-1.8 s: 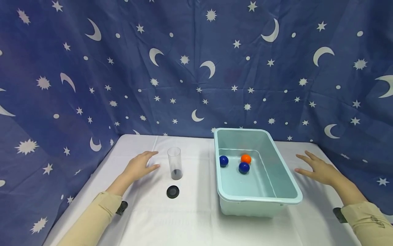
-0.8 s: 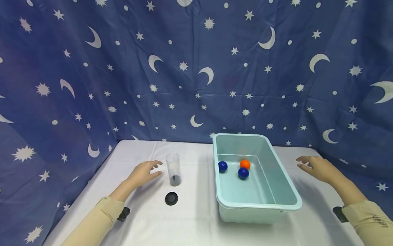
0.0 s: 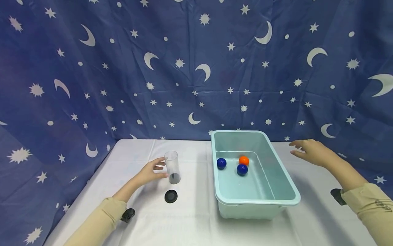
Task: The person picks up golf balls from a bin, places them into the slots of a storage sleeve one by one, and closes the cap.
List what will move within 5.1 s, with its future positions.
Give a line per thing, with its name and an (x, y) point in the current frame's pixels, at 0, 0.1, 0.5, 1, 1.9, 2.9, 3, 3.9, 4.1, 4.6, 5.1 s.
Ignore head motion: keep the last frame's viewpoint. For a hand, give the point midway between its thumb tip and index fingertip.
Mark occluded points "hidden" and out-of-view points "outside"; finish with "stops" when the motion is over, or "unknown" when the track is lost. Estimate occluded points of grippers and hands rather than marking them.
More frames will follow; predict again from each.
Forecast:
left hand: (167, 166) (167, 166) (170, 163) (174, 163) (175, 165) (176, 165) (175, 165) (177, 163) (178, 162) (180, 159) (182, 160)
right hand: (289, 150) (287, 149) (277, 146) (267, 144) (244, 148) (237, 156) (236, 157) (236, 162) (236, 164) (239, 170) (243, 175)

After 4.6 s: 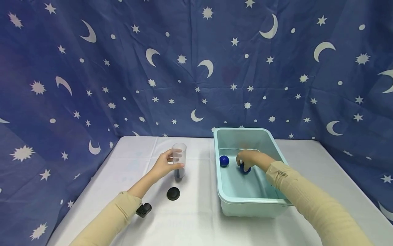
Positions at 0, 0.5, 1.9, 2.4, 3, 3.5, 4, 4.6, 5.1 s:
clear plastic tube: (179, 161) (181, 162) (187, 159) (189, 156) (189, 154) (191, 154) (194, 156) (199, 152) (201, 151)
blue golf ball: (245, 168) (245, 170) (246, 160) (245, 151) (241, 141) (237, 135) (230, 135) (220, 138) (216, 139)
left hand: (183, 157) (185, 158) (192, 155) (192, 153) (192, 150) (195, 151) (199, 152) (203, 150) (206, 149)
right hand: (242, 168) (246, 174) (244, 163) (240, 154) (236, 141) (234, 135) (226, 135) (216, 138) (212, 140)

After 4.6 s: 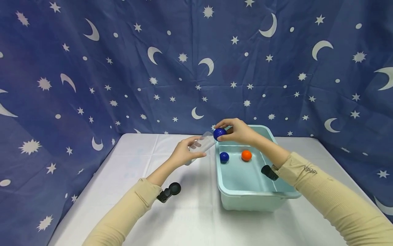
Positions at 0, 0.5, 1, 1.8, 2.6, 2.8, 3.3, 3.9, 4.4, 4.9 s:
clear plastic tube: (200, 148) (202, 147) (201, 148) (198, 152) (196, 154) (195, 154) (192, 156) stops
blue golf ball: (220, 134) (216, 135) (193, 159) (191, 163) (189, 165) (188, 165) (185, 168) stops
left hand: (204, 146) (207, 146) (205, 146) (202, 149) (200, 150) (198, 150) (196, 153) (194, 153) stops
right hand: (216, 135) (212, 136) (215, 134) (224, 137) (224, 146) (223, 150) (221, 153) (222, 159) (222, 164) (224, 162)

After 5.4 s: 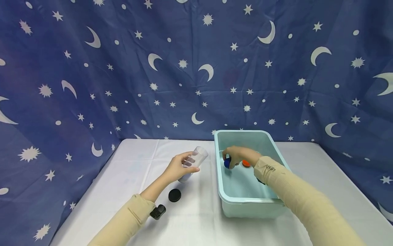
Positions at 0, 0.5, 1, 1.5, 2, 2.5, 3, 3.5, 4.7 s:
clear plastic tube: (193, 163) (196, 164) (200, 162) (200, 161) (200, 160) (199, 160) (201, 160) (202, 162) (197, 163)
blue golf ball: (185, 176) (188, 176) (192, 175) (192, 173) (192, 172) (191, 172) (193, 172) (193, 173) (189, 174)
blue golf ball: (228, 163) (231, 160) (232, 152) (232, 141) (231, 139) (229, 139) (221, 144) (215, 148) (195, 163)
left hand: (197, 161) (200, 161) (204, 160) (204, 158) (204, 157) (204, 157) (206, 158) (206, 159) (202, 160)
right hand: (227, 165) (228, 162) (230, 154) (229, 142) (229, 138) (226, 139) (218, 145) (212, 147) (230, 150)

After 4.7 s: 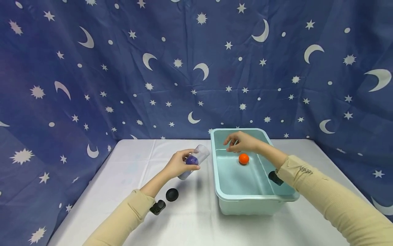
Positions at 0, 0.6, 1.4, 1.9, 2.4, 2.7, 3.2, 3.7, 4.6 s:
clear plastic tube: (193, 162) (188, 163) (182, 166) (181, 165) (181, 165) (182, 166) (184, 166) (185, 166) (193, 164)
blue golf ball: (185, 173) (181, 174) (175, 177) (174, 176) (174, 176) (175, 177) (176, 177) (178, 177) (186, 174)
blue golf ball: (192, 162) (187, 163) (180, 165) (180, 164) (180, 165) (181, 165) (182, 165) (184, 165) (191, 163)
orange golf ball: (244, 159) (244, 159) (244, 159) (244, 159) (244, 162) (244, 164) (242, 162) (238, 154) (234, 141)
left hand: (199, 159) (193, 160) (186, 162) (185, 162) (186, 162) (187, 163) (188, 163) (190, 163) (197, 160)
right hand: (226, 148) (233, 150) (234, 151) unknown

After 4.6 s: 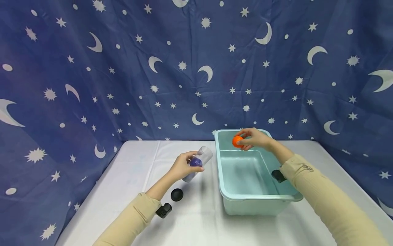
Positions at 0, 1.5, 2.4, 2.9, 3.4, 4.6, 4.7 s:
clear plastic tube: (197, 164) (202, 161) (183, 162) (167, 159) (157, 161) stops
blue golf ball: (190, 174) (197, 172) (179, 173) (165, 171) (156, 172) stops
blue golf ball: (196, 163) (202, 161) (181, 162) (166, 160) (156, 162) stops
orange golf ball: (238, 141) (210, 147) (185, 153) (169, 150) (158, 152) stops
left hand: (202, 160) (208, 158) (186, 157) (170, 154) (160, 156) stops
right hand: (236, 141) (213, 144) (207, 160) (181, 187) (169, 195) (169, 197) (169, 194)

